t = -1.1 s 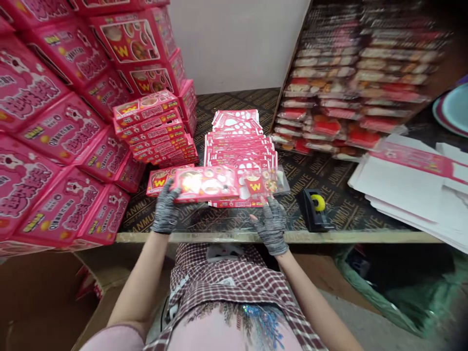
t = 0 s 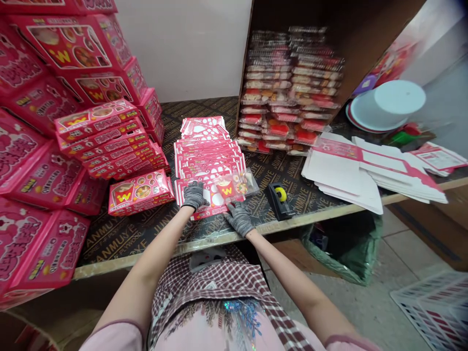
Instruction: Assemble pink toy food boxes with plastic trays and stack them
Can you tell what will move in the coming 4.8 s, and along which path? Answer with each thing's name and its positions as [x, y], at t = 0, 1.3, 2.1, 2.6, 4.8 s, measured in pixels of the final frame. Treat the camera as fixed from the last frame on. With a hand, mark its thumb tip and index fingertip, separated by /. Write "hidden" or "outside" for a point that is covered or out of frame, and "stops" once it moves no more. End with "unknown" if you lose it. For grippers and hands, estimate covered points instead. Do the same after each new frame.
pink toy food box: [214, 197] [206, 215] [186, 211] [183, 225] [228, 207]
clear plastic tray of toy food: [238, 185] [238, 185] [241, 184] [243, 250] [230, 198]
left hand: [208, 204]/[201, 185] [217, 235]/[218, 200] [200, 226]/[192, 195] [201, 240]/[213, 218] [213, 198]/[216, 199]
right hand: [225, 213]/[226, 204] [226, 197]/[227, 184] [242, 186]/[243, 180] [232, 245]/[223, 240] [246, 186]/[240, 180]

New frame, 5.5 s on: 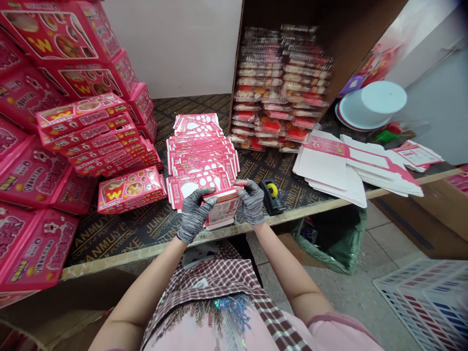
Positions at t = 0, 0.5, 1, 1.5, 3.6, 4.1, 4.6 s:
left hand: [216, 197]/[213, 193] [212, 202]/[220, 200] [221, 203]/[237, 196] [221, 203]/[232, 196] unknown
right hand: [236, 187]/[236, 186] [256, 200]/[253, 189] [277, 202]/[279, 204] [283, 210]/[283, 213] [235, 173]/[233, 181] [237, 185]/[233, 177] [235, 190]/[231, 186]

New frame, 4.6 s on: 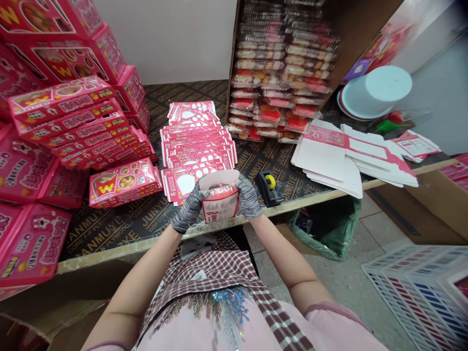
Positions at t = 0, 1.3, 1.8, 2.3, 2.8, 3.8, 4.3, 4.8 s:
pink toy food box: [220, 199] [222, 203] [228, 202] [226, 201] [225, 202] [231, 201] [229, 202] [193, 185]
left hand: [210, 188]/[212, 176] [212, 196]/[210, 194] [218, 197]/[228, 190] [217, 199]/[231, 192] [221, 198]/[227, 190] [224, 206]/[229, 197] [224, 202]/[229, 198] [172, 204]/[159, 187]
right hand: [232, 182]/[228, 178] [233, 183]/[232, 184] [264, 188]/[257, 178] [276, 195]/[278, 197] [279, 201]/[281, 205] [238, 202]/[228, 205] [230, 210]/[235, 204] [218, 203]/[221, 191]

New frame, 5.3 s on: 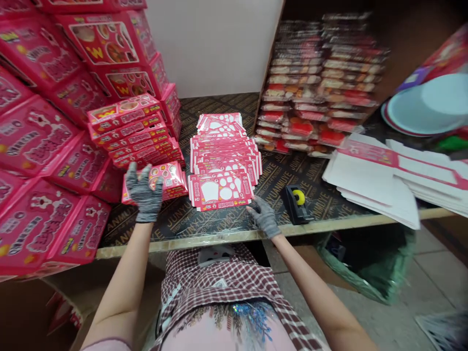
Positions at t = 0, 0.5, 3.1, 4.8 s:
pink toy food box: [221, 189] [218, 188] [205, 210] [200, 232]
clear plastic tray of toy food: hidden hidden [243, 183] [260, 248]
clear plastic tray of toy food: hidden hidden [266, 184] [253, 176]
left hand: [162, 177]/[151, 168] [231, 201]/[224, 179] [220, 227]/[209, 195] [217, 253]/[222, 225]
right hand: [247, 206]/[249, 198] [242, 188]/[243, 182] [263, 176]/[259, 171] [248, 229]/[243, 217]

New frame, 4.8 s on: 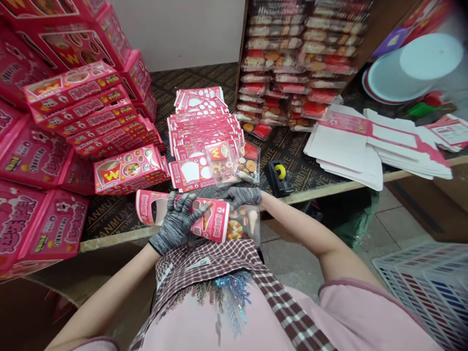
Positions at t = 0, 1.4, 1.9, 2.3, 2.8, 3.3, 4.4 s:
pink toy food box: [183, 214] [226, 182] [222, 185] [223, 186] [223, 190] [231, 188] [234, 188]
clear plastic tray of toy food: [242, 222] [232, 165] [223, 177] hidden hidden hidden hidden
left hand: [202, 232]/[205, 205] [215, 199]/[213, 191] [205, 176]/[208, 173] [213, 173]/[212, 173] [217, 189]/[215, 185] [227, 185]/[230, 180] [227, 184]/[231, 177]
right hand: [231, 206]/[226, 196] [240, 162]/[232, 162] [243, 163]/[235, 161] unknown

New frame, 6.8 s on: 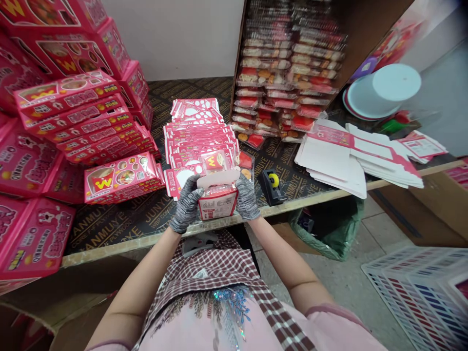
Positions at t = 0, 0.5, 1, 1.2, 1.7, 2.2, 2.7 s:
pink toy food box: [218, 197] [217, 204] [219, 203] [229, 202] [227, 202] [226, 204] [229, 202]
left hand: [203, 189]/[201, 178] [210, 199]/[206, 194] [210, 205]/[212, 203] [221, 201]/[231, 194] [216, 204]/[232, 195] [213, 204]/[229, 194] [220, 202]/[227, 193]
right hand: [236, 180]/[229, 175] [229, 193]/[227, 191] [233, 203]/[226, 196] [256, 201]/[252, 183] [279, 193]/[282, 196] [285, 198]/[285, 202] [279, 202]/[270, 198]

